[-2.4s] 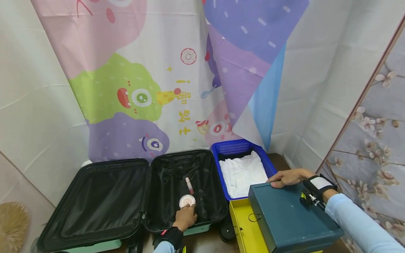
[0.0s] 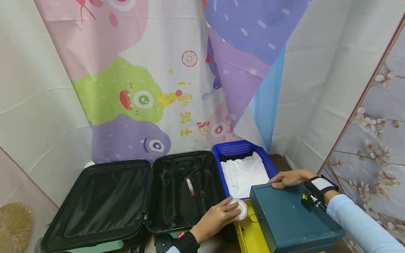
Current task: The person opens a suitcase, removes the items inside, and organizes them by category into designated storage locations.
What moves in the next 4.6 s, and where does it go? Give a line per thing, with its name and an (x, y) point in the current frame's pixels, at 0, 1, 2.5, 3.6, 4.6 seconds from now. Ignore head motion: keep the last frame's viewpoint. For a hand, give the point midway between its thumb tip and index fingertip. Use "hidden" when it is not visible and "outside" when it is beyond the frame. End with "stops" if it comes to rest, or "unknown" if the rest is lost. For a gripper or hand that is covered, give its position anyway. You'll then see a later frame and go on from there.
round powder compact: (239, 209) (251, 227) (254, 221) hidden hidden
left hand: (236, 211) (246, 225) (239, 214) (243, 234) (244, 243)

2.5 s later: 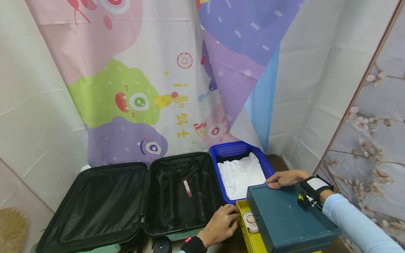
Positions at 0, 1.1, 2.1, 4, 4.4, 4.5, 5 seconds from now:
pink lip gloss tube: (188, 189) (188, 189) (188, 189) (188, 189) (186, 186) (185, 185) (185, 179)
yellow drawer with ring pull: hidden hidden (249, 232) (242, 226) stops
left hand: (236, 214) (240, 235) (242, 244) unknown

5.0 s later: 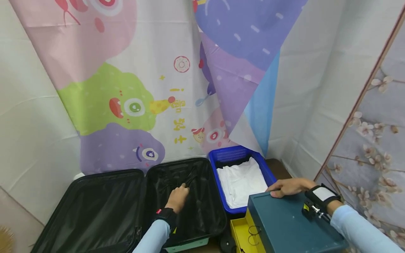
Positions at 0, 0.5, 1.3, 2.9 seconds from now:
pink lip gloss tube: (183, 186) (200, 200) hidden (245, 226)
left hand: (185, 191) (199, 195) (241, 235) (235, 245)

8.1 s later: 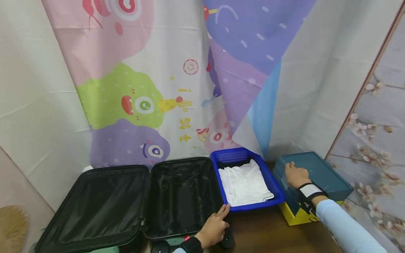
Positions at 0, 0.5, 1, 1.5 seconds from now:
teal and yellow drawer cabinet: (311, 186) (305, 176) (300, 168) hidden

